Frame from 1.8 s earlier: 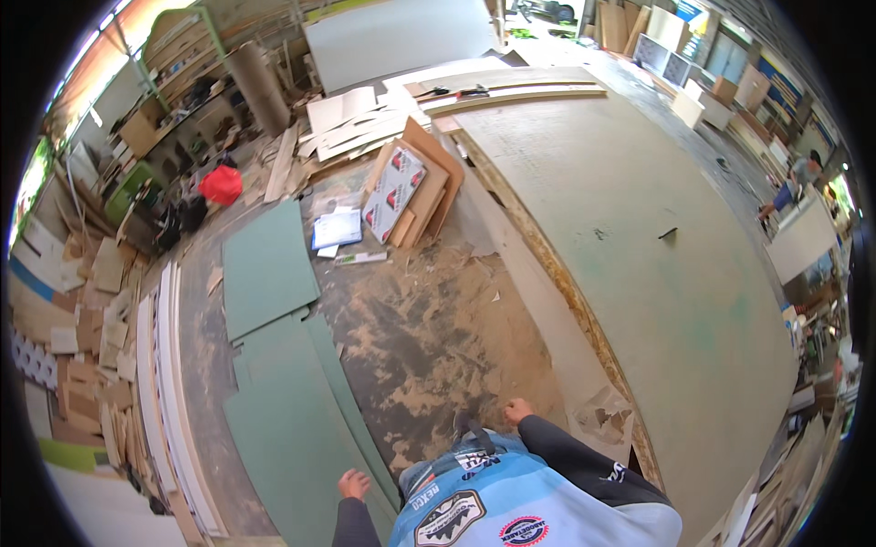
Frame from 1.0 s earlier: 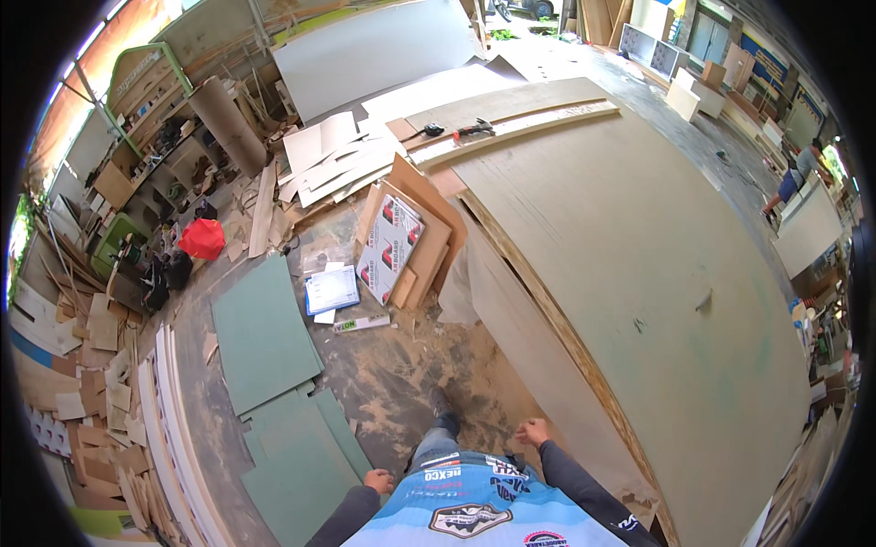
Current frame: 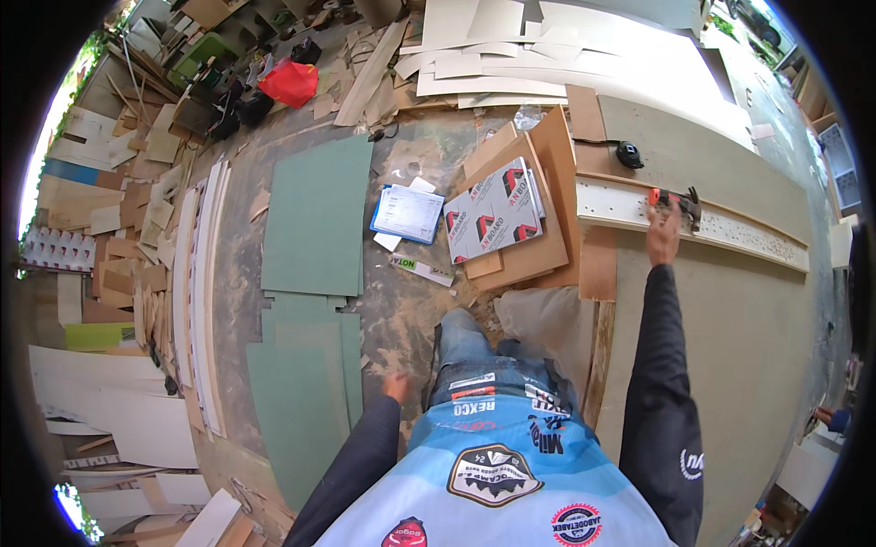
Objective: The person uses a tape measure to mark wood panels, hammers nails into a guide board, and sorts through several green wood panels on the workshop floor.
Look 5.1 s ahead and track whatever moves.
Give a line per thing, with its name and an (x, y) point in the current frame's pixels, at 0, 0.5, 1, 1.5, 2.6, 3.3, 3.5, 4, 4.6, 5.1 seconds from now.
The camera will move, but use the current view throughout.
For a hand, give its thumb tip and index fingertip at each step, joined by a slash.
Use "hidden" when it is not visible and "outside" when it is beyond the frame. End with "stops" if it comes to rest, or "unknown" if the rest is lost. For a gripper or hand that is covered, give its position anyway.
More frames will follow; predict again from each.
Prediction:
claw hammer with black and red handle: (677, 204) (692, 217) (707, 240) (591, 330) (639, 342) (565, 410) (567, 392) (576, 388) (569, 353) (584, 352)
T-shaped wooden guide board: (691, 224) (691, 224) (691, 224) (691, 224) (714, 270) (663, 347) (662, 342) (661, 341) (659, 338) (658, 319)
left hand: (409, 378)/(411, 376) (426, 365)/(424, 358) (360, 295)/(361, 294) (510, 196)/(513, 184) (583, 277)/(603, 250) (517, 323)/(525, 333) (516, 320)/(522, 329) (521, 313)/(529, 322) (521, 307)/(527, 319) (515, 285)/(521, 295)
right hand: (653, 210)/(669, 202) (677, 200)/(691, 212) (715, 241)/(709, 239) (594, 321)/(591, 325) (606, 320)/(630, 323) (571, 411)/(570, 403) (570, 396)/(568, 390) (583, 381)/(583, 376) (576, 355)/(576, 355) (590, 341)/(589, 338)

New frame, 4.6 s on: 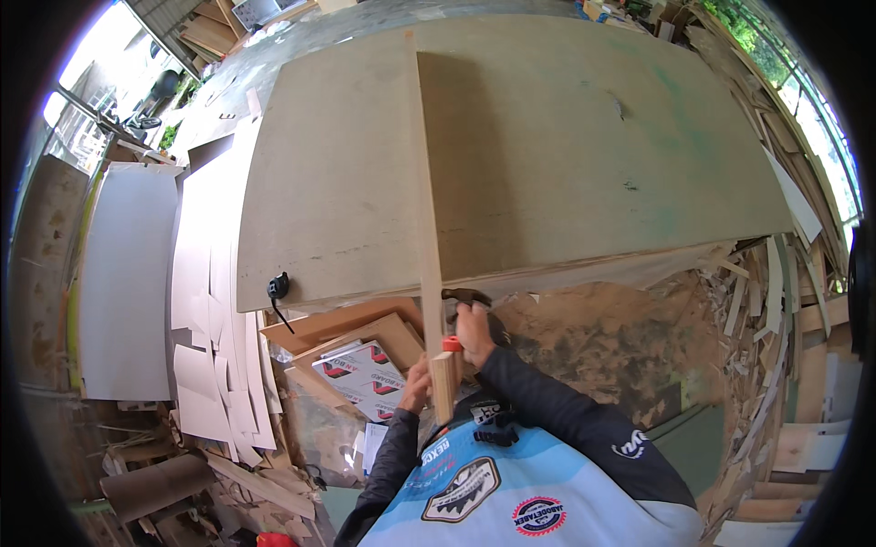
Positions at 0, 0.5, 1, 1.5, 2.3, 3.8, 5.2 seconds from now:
claw hammer with black and red handle: (461, 315) (454, 307) (469, 245) (434, 242) (412, 241) (433, 197) (421, 336)
T-shaped wooden guide board: (427, 226) (410, 233) (415, 253) (402, 256) (374, 268) (380, 286) (358, 246)
left hand: (428, 374)/(441, 361) (408, 384)/(420, 371) (401, 454)/(415, 429) (400, 460)/(414, 438) (396, 464)/(403, 443) (408, 529)/(413, 509) (396, 440)/(394, 417)
right hand: (466, 302)/(467, 300) (447, 296)/(445, 297) (466, 235)/(471, 230) (435, 229)/(444, 218) (416, 231)/(420, 219) (429, 191)/(443, 183) (437, 339)/(435, 337)

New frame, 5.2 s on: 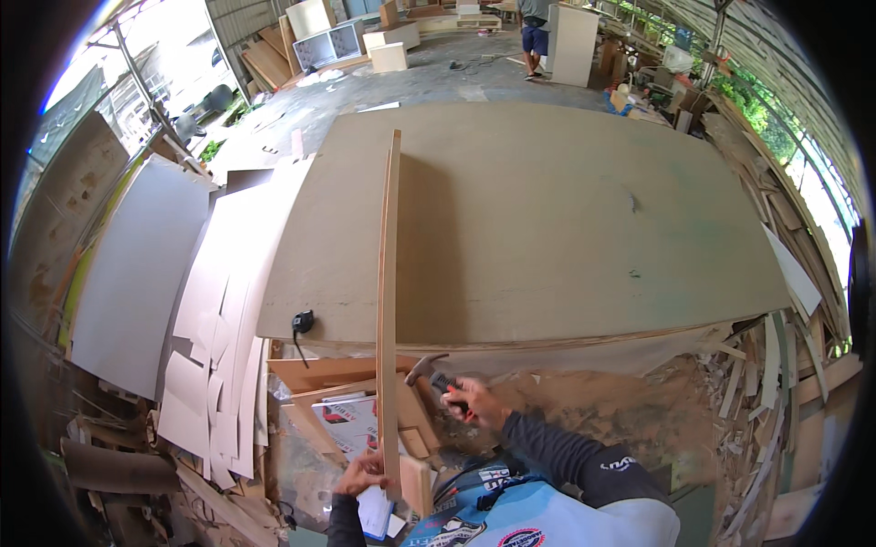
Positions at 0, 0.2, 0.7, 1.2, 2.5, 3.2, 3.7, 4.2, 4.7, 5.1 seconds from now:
claw hammer with black and red handle: (441, 383) (498, 375) (647, 343) (672, 361) (593, 308) (524, 292) stops
T-shaped wooden guide board: (387, 301) (427, 280) (532, 248) (540, 242) (572, 232) (572, 232) (572, 232) (572, 232) (572, 232) (561, 219)
black and yellow tape measure: (302, 321) (302, 321) (302, 321) (302, 321) (302, 321) (297, 326) (597, 269) (692, 317) (724, 255) (703, 240)
left hand: (389, 484)/(391, 464) (432, 434)/(418, 400) (556, 396)/(523, 360) (570, 378)/(538, 343) (535, 328)/(522, 318) (298, 337)/(285, 325) (548, 300)/(538, 285) (637, 339)/(631, 335) (584, 249)/(580, 252) (590, 289)/(552, 264)
right hand: (448, 395)/(445, 393) (498, 390)/(493, 392) (627, 353)/(634, 354) (660, 372)/(662, 377) (591, 329)/(597, 309) (552, 324)/(557, 307) (574, 316)/(587, 279) (643, 347)/(641, 331) (688, 290)/(688, 284) (689, 258)/(688, 255)

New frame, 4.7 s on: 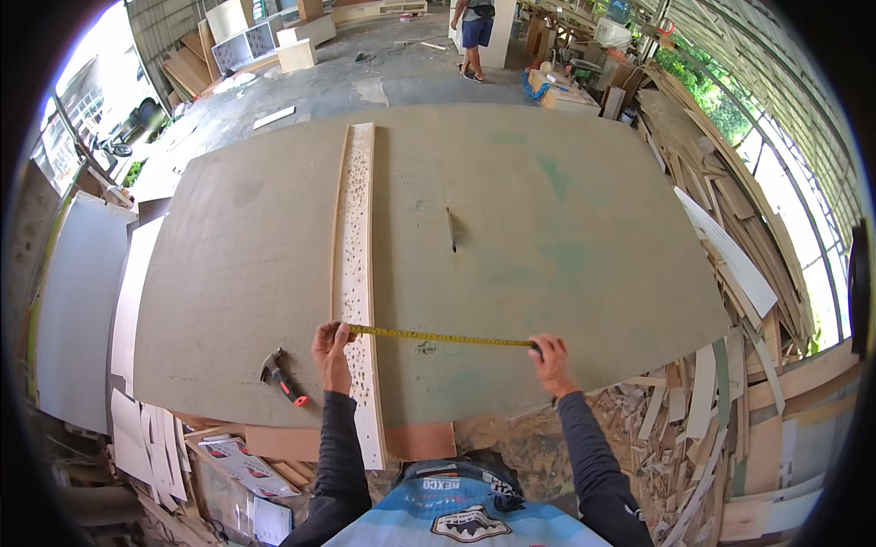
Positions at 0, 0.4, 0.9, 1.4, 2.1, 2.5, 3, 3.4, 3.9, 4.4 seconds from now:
T-shaped wooden guide board: (356, 280) (352, 270) (345, 269) stops
black and yellow tape measure: (539, 350) (556, 286) (533, 236) (529, 230) stops
left hand: (343, 326)/(342, 327) (379, 358)/(329, 333) (376, 386)/(334, 356) (375, 388)/(334, 357) (374, 387)/(335, 357) (373, 383)/(334, 358) stops
right hand: (532, 352)/(534, 341) (553, 295)/(553, 290) (528, 246)/(528, 242) (522, 242)/(522, 238) (523, 245)/(523, 241) stops

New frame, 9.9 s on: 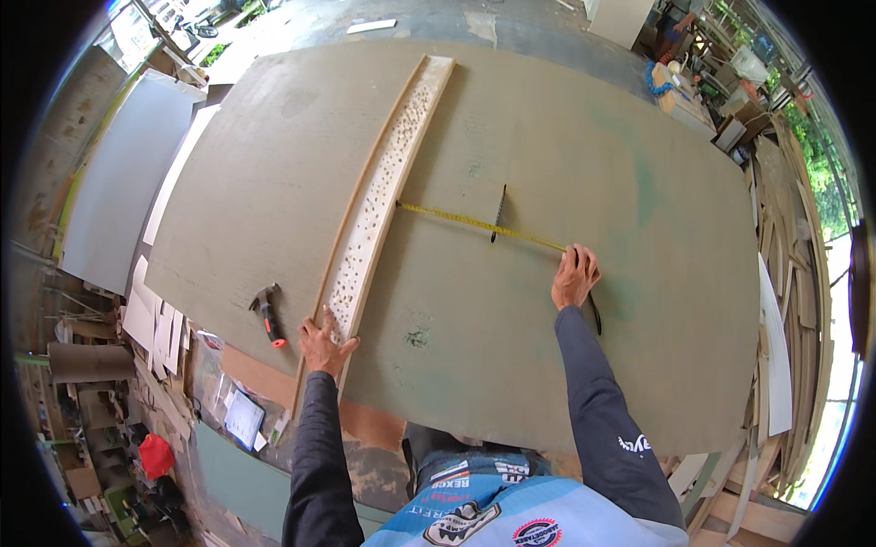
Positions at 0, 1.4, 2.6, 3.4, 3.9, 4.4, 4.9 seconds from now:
claw hammer with black and red handle: (268, 315) (268, 315) (344, 250) (364, 266) (415, 176) (423, 123) (416, 99)
T-shaped wooden guide board: (370, 219) (454, 223) (435, 230) stops
black and yellow tape measure: (574, 256) (290, 257) stops
left hand: (353, 344)/(326, 308) (387, 343)/(351, 307) (378, 312)/(344, 280) (377, 314)/(343, 279) (378, 317)/(344, 284) stops
right hand: (565, 256)/(568, 250) (286, 330)/(299, 313) (350, 271)/(370, 269) (371, 282)/(389, 285) (417, 186)/(434, 194) (425, 128)/(441, 133) (419, 114)/(435, 121)

